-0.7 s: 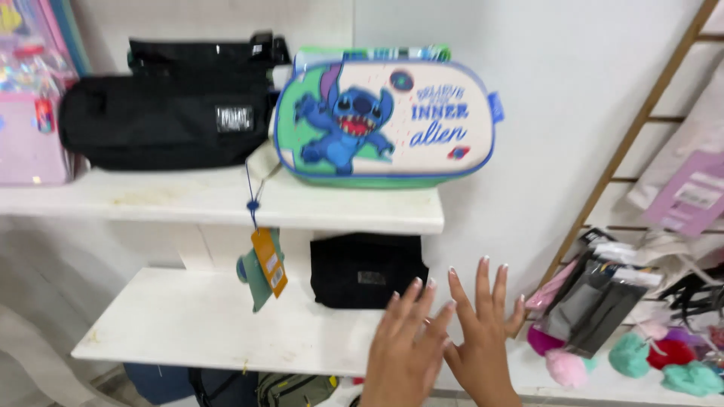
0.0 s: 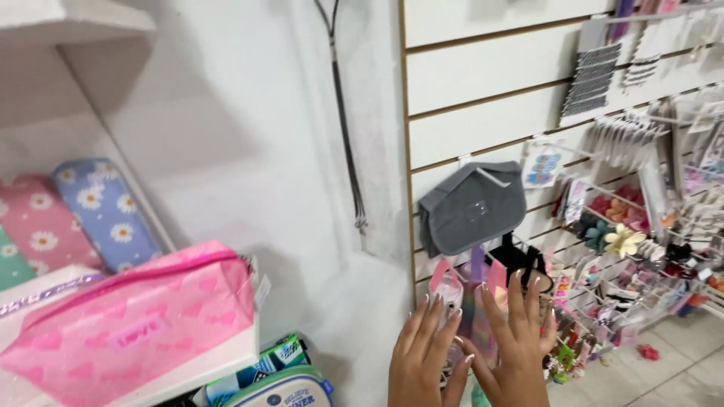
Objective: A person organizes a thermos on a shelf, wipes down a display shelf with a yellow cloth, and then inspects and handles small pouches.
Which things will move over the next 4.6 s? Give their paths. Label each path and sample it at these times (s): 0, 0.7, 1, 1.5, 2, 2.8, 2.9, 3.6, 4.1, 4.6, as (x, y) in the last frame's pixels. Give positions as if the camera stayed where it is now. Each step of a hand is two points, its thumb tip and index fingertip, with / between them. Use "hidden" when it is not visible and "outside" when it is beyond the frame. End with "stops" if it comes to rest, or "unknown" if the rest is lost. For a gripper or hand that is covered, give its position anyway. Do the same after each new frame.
gray fabric pouch: (473, 207) (476, 198) (499, 204) (478, 359) outside outside outside outside outside outside
left hand: (468, 353)/(459, 312) (451, 232)/(440, 207) (438, 252)/(444, 226) (392, 404)/(365, 380) outside outside outside outside outside outside
right hand: (463, 338)/(482, 286) (493, 215)/(517, 178) (523, 227)/(553, 193) (531, 354)/(583, 303) outside outside outside outside outside outside

